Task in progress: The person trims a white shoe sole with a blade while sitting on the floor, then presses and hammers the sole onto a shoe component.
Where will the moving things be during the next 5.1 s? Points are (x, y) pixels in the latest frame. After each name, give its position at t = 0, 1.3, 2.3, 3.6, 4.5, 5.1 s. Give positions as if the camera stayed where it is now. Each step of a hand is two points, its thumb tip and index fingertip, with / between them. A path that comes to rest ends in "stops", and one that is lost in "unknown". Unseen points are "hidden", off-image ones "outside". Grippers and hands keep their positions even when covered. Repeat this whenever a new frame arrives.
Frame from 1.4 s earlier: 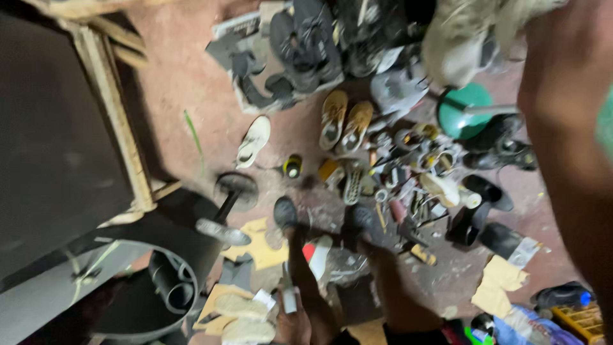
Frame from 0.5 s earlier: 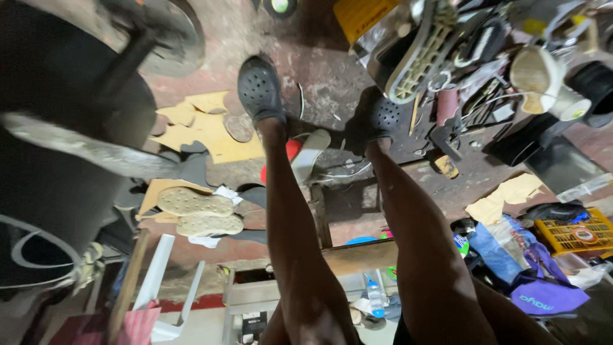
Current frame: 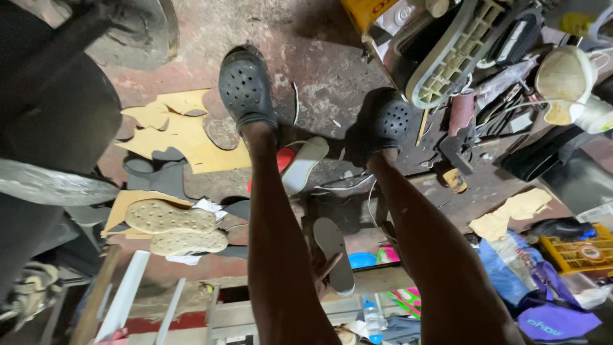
white shoe sole with yellow glue outline: (333, 255) hidden outside outside outside outside
long narrow white strip: (374, 213) hidden outside outside outside outside
left hand: (255, 84)/(254, 89) (245, 194)/(248, 203) outside outside outside outside
right hand: (360, 118)/(361, 115) (437, 139)/(438, 119) outside outside outside outside

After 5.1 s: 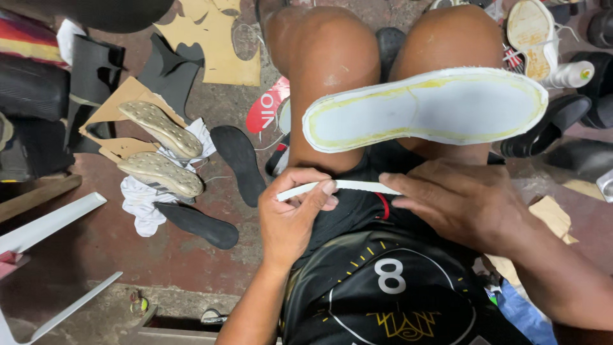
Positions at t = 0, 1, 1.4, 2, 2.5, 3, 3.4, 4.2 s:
long narrow white strip: (375, 187) (377, 174) (378, 172) (371, 171) (374, 173) (378, 169) (380, 166) (385, 170)
left hand: (328, 185)/(327, 179) (322, 177)/(306, 161) (323, 176)/(303, 156) (320, 172)/(297, 149) (322, 174)/(298, 150) (323, 174)/(293, 145) (324, 170)/(294, 142) (307, 144)/(306, 140)
right hand: (403, 201)/(388, 180) (412, 187)/(398, 169) (412, 187)/(398, 167) (406, 185)/(390, 166) (408, 186)/(396, 167) (415, 186)/(398, 163) (417, 185)/(401, 161) (407, 181)/(396, 163)

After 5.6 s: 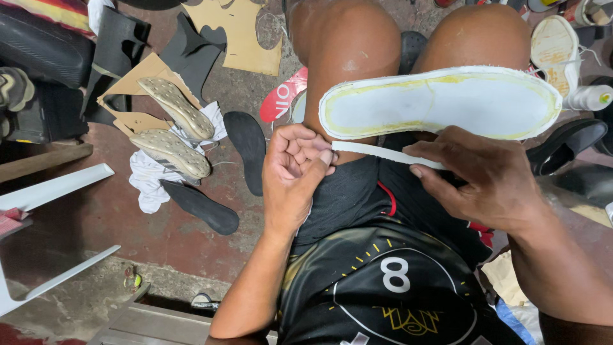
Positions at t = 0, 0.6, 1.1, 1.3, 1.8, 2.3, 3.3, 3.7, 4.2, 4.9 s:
long narrow white strip: (407, 158) (404, 162) (384, 161) (379, 164) (412, 153) (440, 141) (391, 165) (375, 170) (379, 166) (391, 170)
left hand: (327, 156)/(312, 136) (329, 154)/(317, 137) (321, 146)/(308, 131) (320, 148)/(306, 133) (331, 146)/(318, 124) (329, 143)/(313, 123) (327, 147)/(327, 151) (321, 153)/(319, 157) (325, 162)/(321, 166) (339, 171)/(332, 172)
right hand: (416, 171)/(413, 151) (415, 171)/(413, 153) (405, 187)/(388, 153) (402, 184)/(388, 157) (433, 159)/(427, 139) (447, 146)/(441, 128) (404, 181)/(397, 157) (400, 191)/(387, 171) (407, 183)/(398, 167) (420, 187)/(415, 168)

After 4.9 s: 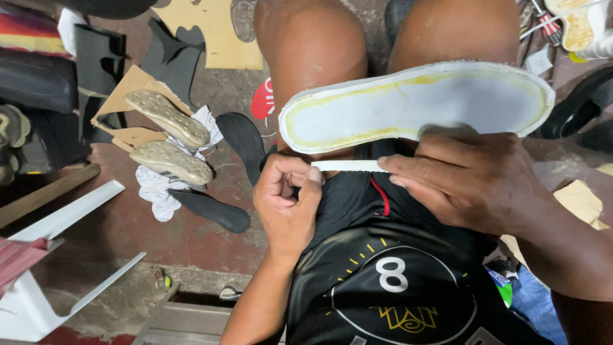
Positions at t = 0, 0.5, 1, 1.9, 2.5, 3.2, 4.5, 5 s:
white shoe sole with yellow glue outline: (417, 104) (417, 104) (417, 104) (417, 104) (417, 104) (417, 104) (417, 104) (390, 93)
long narrow white strip: (369, 166) (389, 167) (393, 171) (381, 152) (372, 143) (373, 153) (381, 176) (457, 105)
left hand: (316, 172)/(309, 174) (327, 187)/(316, 187) (333, 180)/(326, 172) (323, 164)/(307, 155) (317, 156)/(289, 147) (315, 163)/(288, 152) (300, 161)/(277, 137) (322, 120)/(280, 58)
right hand: (401, 182)/(391, 163) (415, 176)/(413, 161) (421, 183)/(418, 163) (408, 166)/(402, 146) (400, 151)/(390, 139) (400, 167)/(392, 148) (405, 189)/(403, 171) (503, 125)/(507, 121)

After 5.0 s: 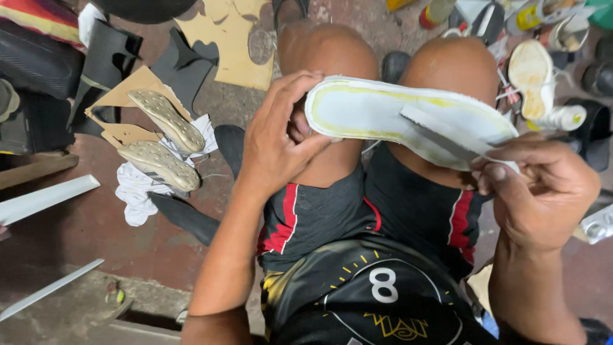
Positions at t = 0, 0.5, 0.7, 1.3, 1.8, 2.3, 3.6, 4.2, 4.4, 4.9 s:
white shoe sole with yellow glue outline: (410, 118) (409, 112) (432, 116) stops
long narrow white strip: (460, 139) (460, 158) (412, 174) (359, 148) (357, 149) (358, 150) (364, 148) (368, 152) (366, 152) (372, 164)
left hand: (340, 135)/(316, 74) (340, 127)/(319, 64) (302, 140)/(290, 91) (328, 146)/(322, 148) (333, 149)/(324, 154) stops
right hand: (498, 160)/(501, 158) (477, 173)/(473, 164) (435, 190)/(426, 172) (393, 172)/(376, 149) (396, 173)/(374, 146) (398, 169)/(375, 146) (401, 166)/(382, 140) (399, 166)/(385, 150) (399, 166)/(381, 149) (388, 188)/(391, 164)

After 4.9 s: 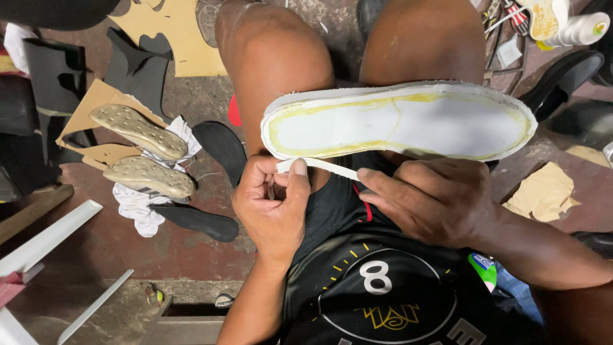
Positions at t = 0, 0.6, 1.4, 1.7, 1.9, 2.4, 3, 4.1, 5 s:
long narrow white strip: (345, 172) (343, 166) (355, 168) (351, 174) (344, 174) (339, 165) (342, 164) (340, 155) (340, 153)
left hand: (299, 163)/(292, 168) (301, 164)/(292, 170) (322, 182)/(308, 185) (300, 181)/(296, 176) (301, 183)/(290, 179) (302, 175)/(289, 173) (303, 168)/(291, 171) (307, 165)/(254, 127) (311, 153)/(249, 114)
right hand: (368, 196)/(364, 175) (390, 184)/(363, 170) (383, 170)/(369, 159) (379, 179)/(367, 166) (377, 175)/(359, 171) (377, 169)/(356, 162) (376, 171)/(360, 164) (377, 163)/(357, 156) (375, 159)/(357, 144)

